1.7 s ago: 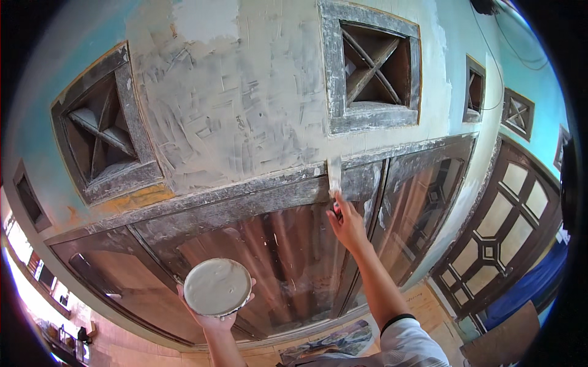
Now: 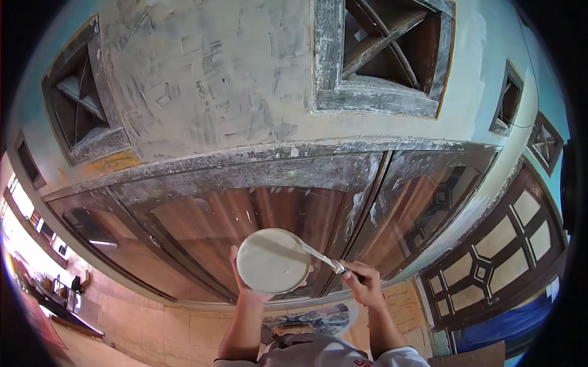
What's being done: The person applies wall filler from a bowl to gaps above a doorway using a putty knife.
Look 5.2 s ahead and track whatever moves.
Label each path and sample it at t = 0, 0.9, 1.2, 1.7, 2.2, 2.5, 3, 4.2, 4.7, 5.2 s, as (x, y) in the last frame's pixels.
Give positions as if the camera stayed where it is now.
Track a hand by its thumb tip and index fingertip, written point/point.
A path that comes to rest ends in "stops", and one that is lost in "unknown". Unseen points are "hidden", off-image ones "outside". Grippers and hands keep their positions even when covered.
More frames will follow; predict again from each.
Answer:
round shallow bowl of wall filler: (273, 261) (278, 270) (282, 270) (283, 270) (280, 269) (278, 268) (281, 262) (244, 231) (236, 216) (222, 219)
putty knife with red and black handle: (334, 265) (347, 267) (337, 271) (337, 268) (339, 263) (337, 262) (349, 247) (332, 212) (328, 201) (326, 190)
left hand: (226, 249)/(268, 235) (240, 259)/(278, 248) (242, 260)/(279, 248) (243, 258)/(280, 246) (239, 259)/(276, 244) (239, 258)/(278, 243) (237, 252)/(286, 235) (189, 222)/(236, 198) (179, 204)/(228, 181) (163, 205)/(216, 177)
right hand: (347, 274)/(339, 262) (356, 276)/(355, 264) (352, 277)/(348, 266) (351, 272)/(348, 264) (352, 269)/(348, 259) (351, 265)/(347, 256) (365, 248)/(360, 242) (352, 230)/(347, 211) (351, 199)/(345, 191) (351, 178)/(345, 198)

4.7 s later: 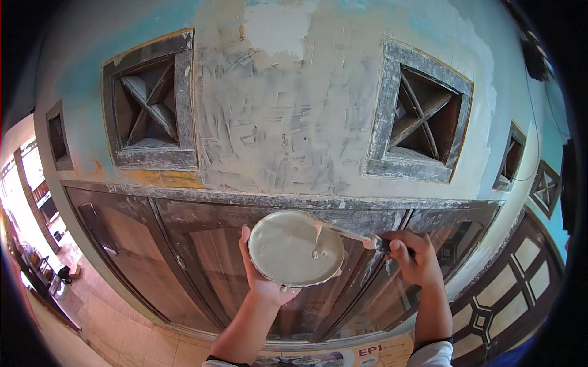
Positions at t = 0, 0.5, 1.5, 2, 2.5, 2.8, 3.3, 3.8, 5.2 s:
round shallow bowl of wall filler: (296, 248) (286, 249) (259, 218) (239, 206) (184, 162) (138, 107) (116, 119) (124, 117) (148, 139)
putty knife with red and black handle: (371, 242) (371, 234) (350, 218) (354, 190) (387, 106) (384, 46) (371, 29) (356, 48) (352, 67)
left hand: (244, 231)/(294, 219) (231, 229)/(285, 214) (204, 201)/(269, 185) (184, 190)/(253, 173) (123, 156)/(189, 130) (87, 107)/(147, 84) (68, 121)/(119, 94) (74, 119)/(127, 92) (99, 138)/(159, 108)
right hand: (389, 241)/(383, 236) (393, 225)/(382, 241) (364, 239)/(366, 212) (357, 215)/(365, 194) (382, 138)/(398, 108) (382, 76)/(397, 43) (366, 54)/(378, 30) (348, 75)/(363, 48) (343, 98)/(355, 68)

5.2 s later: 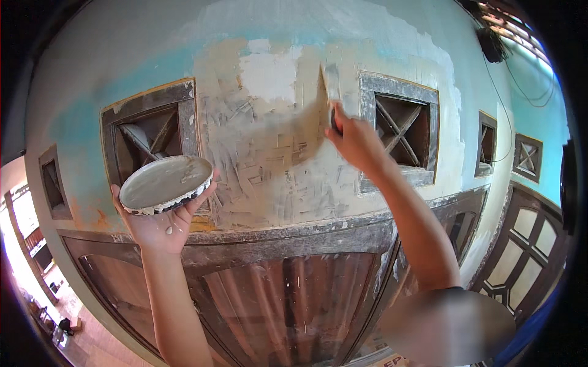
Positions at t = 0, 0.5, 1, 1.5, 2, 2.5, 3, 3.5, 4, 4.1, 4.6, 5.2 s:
round shallow bowl of wall filler: (166, 184) (171, 189) (164, 194) (157, 194) (156, 192) (158, 194) (213, 281) (287, 314) (302, 316) (304, 317) (320, 316) (327, 315)
putty knife with red and black handle: (334, 103) (342, 97) (329, 97) (335, 82) (343, 103) (342, 123) (337, 276) (346, 308) (364, 304) (368, 307) (380, 301) (376, 301)
left hand: (117, 183)/(173, 155) (115, 187)/(168, 161) (112, 191)/(168, 164) (106, 193)/(157, 166) (106, 190)/(156, 165) (109, 194)/(160, 167) (163, 276)/(213, 251) (245, 304)/(282, 291) (265, 312)/(298, 296) (267, 314)/(298, 297) (283, 314)/(315, 297) (291, 313)/(319, 296)
right hand: (330, 131)/(335, 103) (333, 124)/(340, 98) (323, 127)/(331, 99) (324, 109)/(332, 86) (332, 133)/(341, 109) (331, 159)/(342, 130) (340, 294)/(338, 276) (356, 315)/(354, 306) (371, 312)/(370, 304) (375, 312)/(374, 304) (391, 304)/(388, 294) (390, 303)/(386, 296)

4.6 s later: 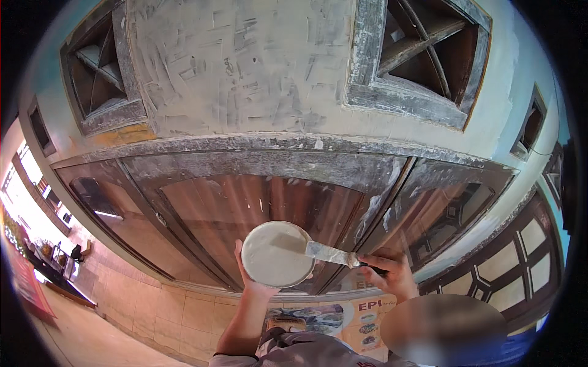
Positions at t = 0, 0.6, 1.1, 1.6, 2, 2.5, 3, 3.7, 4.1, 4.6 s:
round shallow bowl of wall filler: (277, 254) (285, 255) (284, 252) (283, 251) (286, 253) (287, 253) (296, 249) (297, 247) (275, 228) (184, 164)
putty knife with red and black handle: (350, 260) (345, 259) (344, 258) (342, 259) (356, 251) (357, 249) (365, 240) (361, 240) (360, 222) (348, 63)
left hand: (235, 243)/(277, 229) (243, 244)/(282, 229) (241, 242)/(280, 227) (241, 242)/(282, 227) (242, 243)/(287, 228) (241, 242)/(290, 226) (245, 235)/(297, 218) (245, 232)/(299, 213) (218, 215)/(284, 192) (121, 163)/(191, 116)
right hand: (362, 269)/(362, 255) (362, 267)/(358, 258) (359, 264)/(354, 255) (360, 261)/(356, 251) (371, 250)/(363, 248) (369, 260)/(366, 243) (377, 244)/(379, 233) (378, 248)/(370, 240) (368, 243)/(368, 211) (360, 110)/(371, 68)

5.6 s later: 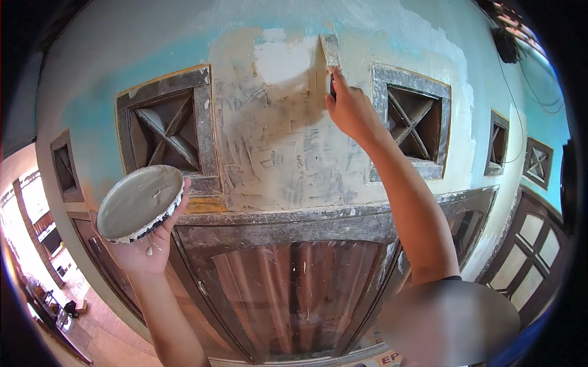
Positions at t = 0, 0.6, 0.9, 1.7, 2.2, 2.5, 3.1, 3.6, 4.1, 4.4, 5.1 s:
round shallow bowl of wall filler: (141, 204) (152, 204) (154, 205) (158, 208) (162, 209) (159, 209) (156, 208) (161, 208) (166, 207) (166, 215) (213, 267)
putty knife with red and black handle: (334, 70) (339, 62) (330, 76) (336, 77) (326, 97) (334, 88) (337, 99) (342, 102) (338, 102) (334, 164) (344, 254)
left hand: (96, 207)/(135, 171) (104, 205)/(149, 171) (108, 209)/(154, 172) (113, 208)/(155, 173) (118, 208)/(160, 175) unknown
right hand: (327, 95)/(337, 68) (333, 89)/(338, 63) (329, 98)/(331, 74) (332, 102)/(335, 76) (323, 123)/(329, 98) (326, 115)/(334, 91) (329, 125)/(338, 100) (335, 134)/(345, 108) (330, 139)/(338, 112) (328, 193)/(339, 164) (350, 274)/(347, 255)

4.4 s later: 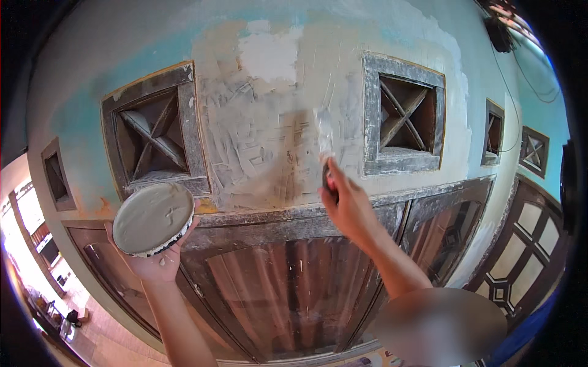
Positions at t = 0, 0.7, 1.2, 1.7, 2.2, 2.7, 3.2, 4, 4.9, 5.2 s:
round shallow bowl of wall filler: (153, 219) (205, 271) (282, 300) (301, 300) (320, 302) (330, 303) (330, 300) (334, 298) (344, 293) (345, 292)
putty knife with red and black handle: (327, 157) (341, 251) (355, 290) (370, 292) (376, 294) (383, 296) (378, 294) (380, 293) (389, 284) (394, 281)
left hand: (109, 224)/(147, 187) (160, 270)/(205, 241) (235, 291)/(269, 275) (264, 293)/(298, 278) (284, 297)/(321, 282) (294, 300)/(324, 285) (294, 298)/(322, 282) (296, 295)/(328, 279) (307, 288)/(337, 272) (307, 288)/(339, 271)
right hand: (322, 188)/(332, 156) (349, 271)/(345, 251) (366, 300)/(364, 288) (376, 300)/(376, 290) (384, 303)/(384, 293) (397, 300)/(392, 291) (392, 297)/(387, 289) (392, 298)/(388, 290) (404, 280)/(393, 285) (408, 280)/(397, 280)

